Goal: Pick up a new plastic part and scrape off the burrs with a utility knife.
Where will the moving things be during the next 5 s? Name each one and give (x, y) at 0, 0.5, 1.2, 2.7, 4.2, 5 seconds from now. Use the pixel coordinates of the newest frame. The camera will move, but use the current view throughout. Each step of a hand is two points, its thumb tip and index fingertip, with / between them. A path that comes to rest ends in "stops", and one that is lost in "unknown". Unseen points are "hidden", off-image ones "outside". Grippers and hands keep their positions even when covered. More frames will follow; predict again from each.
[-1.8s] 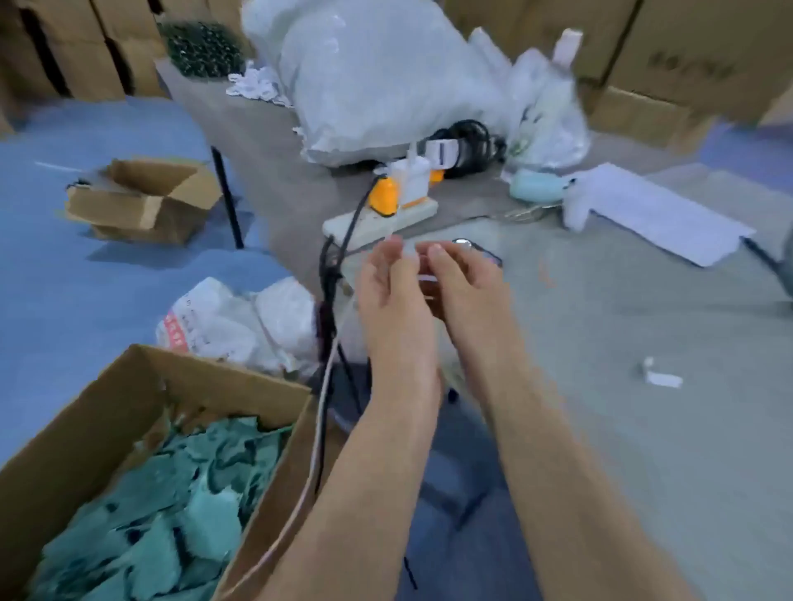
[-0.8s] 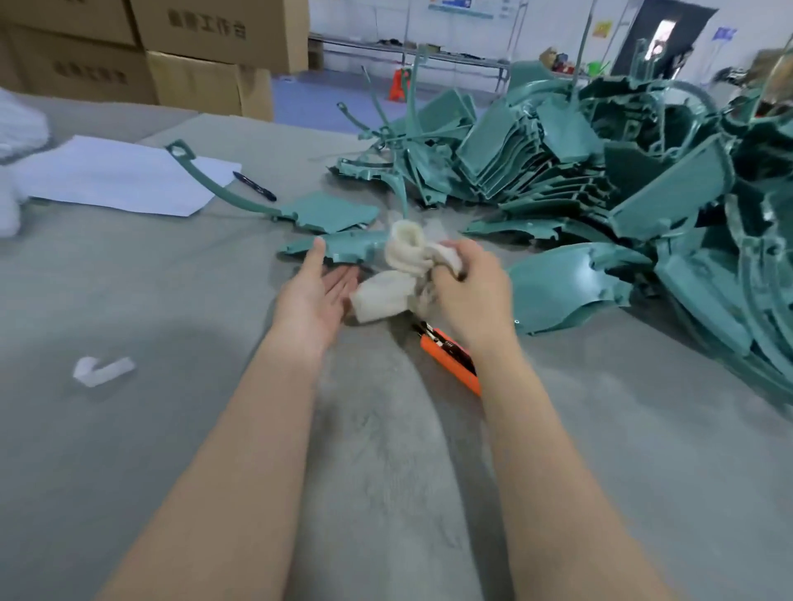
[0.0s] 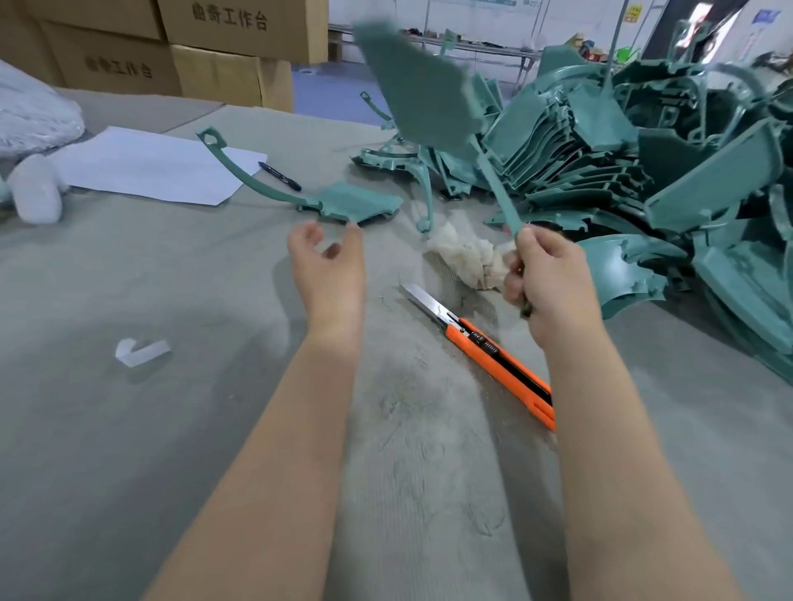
green plastic part with a long curved arm: (434, 105) (353, 223) (359, 239) (390, 263) (377, 224) (353, 211)
orange utility knife: (493, 358) (493, 358) (517, 258) (531, 246) (437, 274) (456, 261)
left hand: (353, 222)/(323, 220) (314, 198)/(304, 221) (318, 254)/(318, 250) (310, 272)/(316, 270) (321, 261)/(326, 251) (315, 250)/(323, 237)
right hand: (520, 237)/(500, 238) (477, 275)/(480, 286) (524, 238)/(500, 254) (510, 243)/(524, 246) (415, 278)/(434, 272) (436, 245)/(441, 240)

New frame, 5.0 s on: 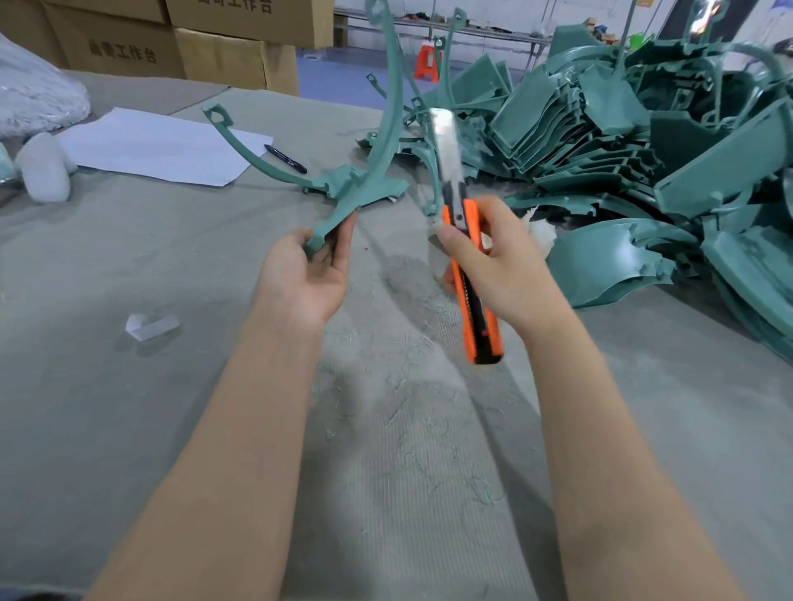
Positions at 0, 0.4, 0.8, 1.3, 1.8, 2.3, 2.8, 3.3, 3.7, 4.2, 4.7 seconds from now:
green plastic part with a long curved arm: (359, 192) (339, 186) (359, 182) (386, 190) (373, 185) (392, 201) (396, 196) (403, 207) (404, 221) (402, 222) (389, 204)
orange utility knife: (463, 238) (397, 239) (409, 254) (502, 225) (418, 262) (454, 242) (506, 228) (533, 221) (509, 230) (500, 227) (492, 242)
left hand: (322, 229)/(330, 215) (324, 217)/(332, 203) (336, 218)/(344, 210) (356, 222)/(372, 210) (343, 228)/(354, 210) (367, 223)/(386, 210) (363, 230)/(377, 217) (356, 231)/(364, 223) (358, 230)/(362, 223) (358, 230)/(360, 224) (347, 232)/(344, 227)
right hand: (443, 224)/(449, 218) (380, 237)/(379, 212) (375, 251)/(388, 218) (476, 205)/(482, 208) (381, 245)/(414, 272) (421, 220)/(453, 261) (484, 201)/(497, 252) (497, 181)/(482, 210) (466, 230)/(464, 241) (456, 232)/(458, 244) (461, 217)/(478, 228)

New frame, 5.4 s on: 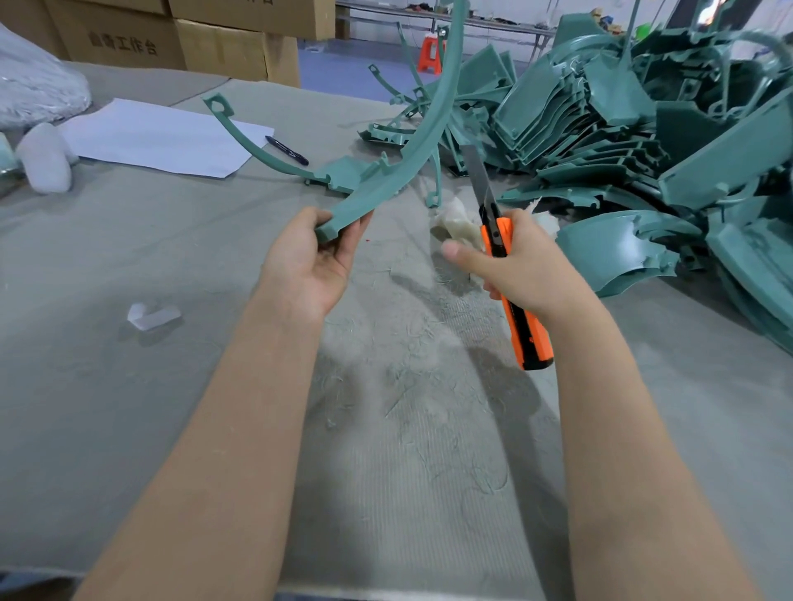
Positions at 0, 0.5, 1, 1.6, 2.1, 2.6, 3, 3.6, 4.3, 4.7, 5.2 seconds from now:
green plastic part with a long curved arm: (382, 185) (395, 190) (413, 193) (423, 176) (399, 196) (408, 181) (393, 185) (394, 163) (374, 164) (414, 175) (429, 236)
orange utility knife: (499, 242) (494, 239) (469, 243) (433, 250) (461, 228) (460, 223) (436, 229) (410, 236) (383, 248) (470, 215) (501, 229)
left hand: (341, 215)/(337, 211) (352, 222)/(352, 210) (366, 231)/(362, 215) (372, 214)/(383, 203) (365, 213)/(376, 210) (371, 211)/(382, 198) (368, 203)/(382, 193) (361, 190)/(375, 186) (351, 194)/(361, 176) (386, 177)/(391, 169) (400, 207)/(394, 241)
right hand: (442, 237)/(480, 237) (501, 175)/(487, 242) (465, 188)/(474, 249) (417, 189)/(415, 248) (461, 196)/(442, 216) (463, 180)/(454, 206) (428, 189)/(418, 213) (401, 195)/(397, 221) (369, 209)/(368, 239) (437, 189)/(450, 200) (460, 216)/(463, 220)

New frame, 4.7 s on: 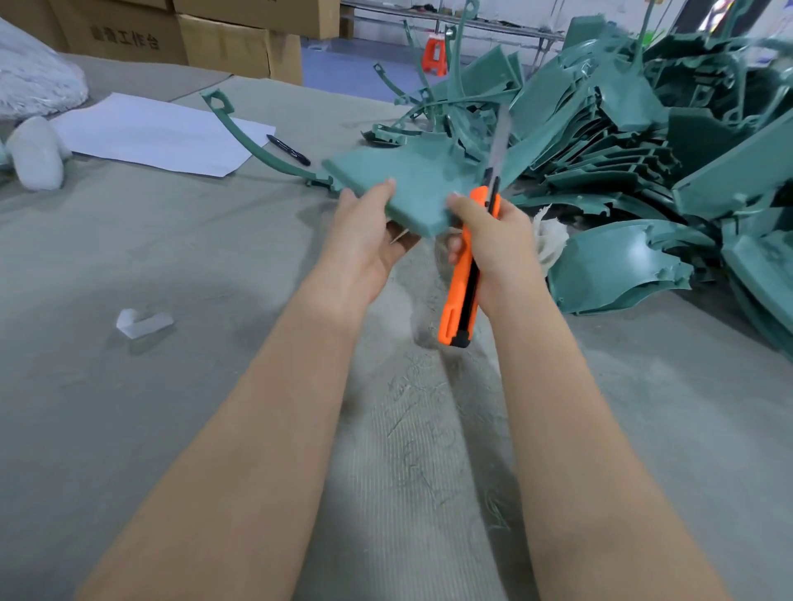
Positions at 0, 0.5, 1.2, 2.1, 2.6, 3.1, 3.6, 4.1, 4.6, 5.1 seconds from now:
green plastic part with a long curved arm: (421, 180) (436, 245) (399, 201) (389, 204) (385, 190) (383, 196) (382, 193) (387, 200) (392, 185) (392, 185)
orange utility knife: (478, 223) (512, 239) (476, 245) (469, 255) (495, 203) (477, 193) (507, 221) (497, 209) (512, 216) (510, 212)
left hand: (392, 182)/(396, 173) (405, 213)/(398, 247) (372, 198)/(368, 253) (372, 199)/(354, 248) (357, 192)/(354, 243) (350, 188)/(342, 233) (347, 186)/(344, 228) (347, 190)/(340, 226) (375, 209)/(397, 191) (380, 201)/(414, 189)
right hand: (445, 195)/(458, 207) (469, 225)/(472, 229) (456, 181)/(480, 251) (427, 191)/(465, 276) (451, 162)/(451, 208) (443, 195)/(456, 223) (470, 209)/(481, 227) (451, 196)/(452, 215) (524, 150)/(505, 226) (511, 148)/(504, 221)

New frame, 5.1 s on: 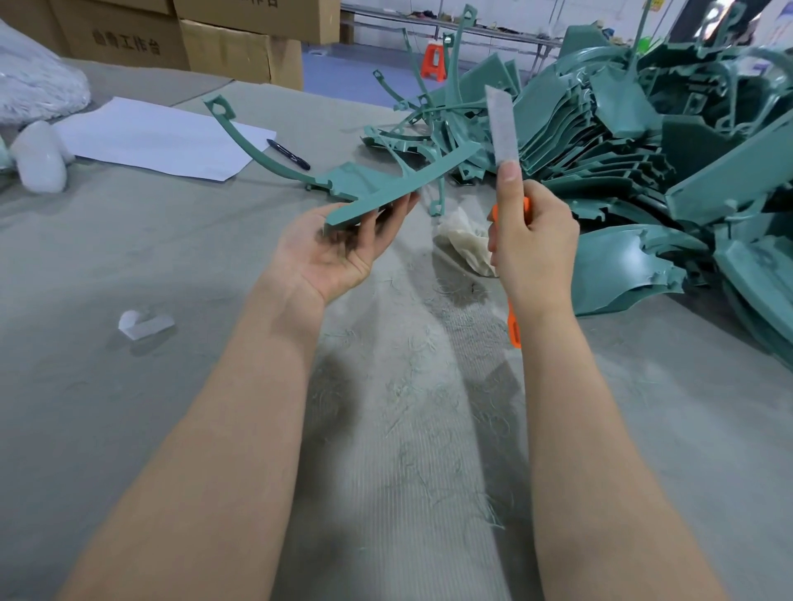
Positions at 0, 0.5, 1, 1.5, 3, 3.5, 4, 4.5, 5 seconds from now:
green plastic part with a long curved arm: (390, 190) (386, 191) (381, 183) (379, 186) (381, 191) (304, 124) (423, 147) (302, 126) (337, 130)
orange utility knife: (506, 217) (480, 218) (384, 237) (471, 223) (369, 258) (472, 264) (458, 294) (460, 304) (464, 295)
left hand: (378, 205)/(412, 193) (377, 197)/(412, 189) (357, 199)/(381, 180) (378, 188)/(405, 177) (356, 205)/(377, 186) (310, 154)/(318, 152) (395, 178)/(424, 174) (297, 151)/(309, 142) (329, 155)/(339, 151)
right hand: (506, 154)/(500, 225) (455, 172)/(465, 235) (339, 219)/(376, 268) (458, 169)/(465, 239) (322, 243)/(363, 277) (426, 260)/(444, 251) (415, 280)/(425, 253) (421, 297)/(423, 273) (453, 208)/(434, 286)

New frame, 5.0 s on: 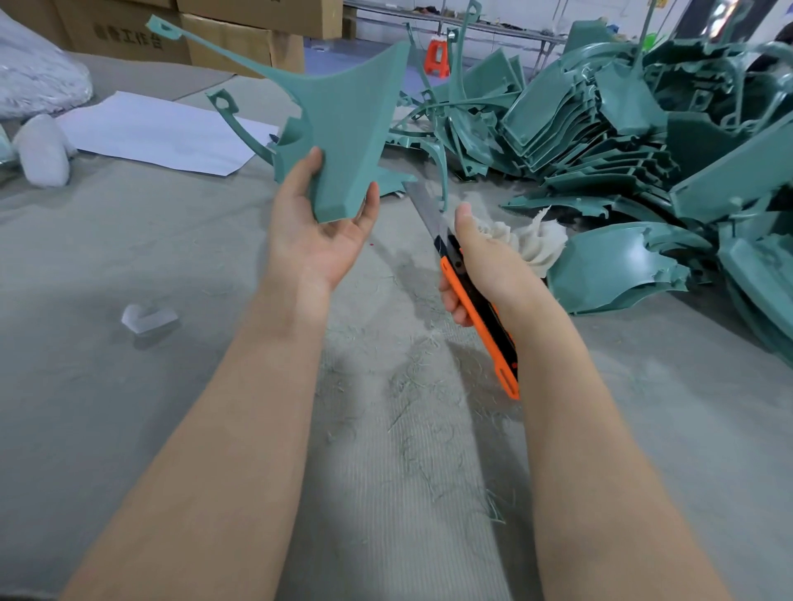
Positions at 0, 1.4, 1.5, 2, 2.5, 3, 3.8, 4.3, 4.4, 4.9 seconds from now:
green plastic part with a long curved arm: (341, 124) (344, 137) (344, 137) (341, 139) (342, 139) (344, 140) (344, 142) (348, 144) (350, 144) (341, 169)
orange utility knife: (467, 291) (437, 329) (438, 329) (448, 332) (435, 330) (413, 310) (453, 331) (453, 331) (453, 331) (471, 283)
left hand: (332, 150)/(342, 146) (336, 157)/(343, 155) (336, 157)/(344, 156) (332, 159)/(340, 157) (335, 160)/(342, 160) (336, 161)/(341, 161) (336, 162)/(340, 160) (339, 165)/(342, 165) (339, 165)/(344, 164) (334, 173)/(327, 162)
right hand: (457, 204)/(436, 282) (396, 276)/(399, 291) (399, 274)/(400, 289) (451, 243)/(448, 254) (396, 276)/(402, 286) (398, 263)/(405, 278) (467, 247)/(465, 239) (505, 226)/(491, 222) (504, 216)/(490, 229) (457, 256)/(464, 270)

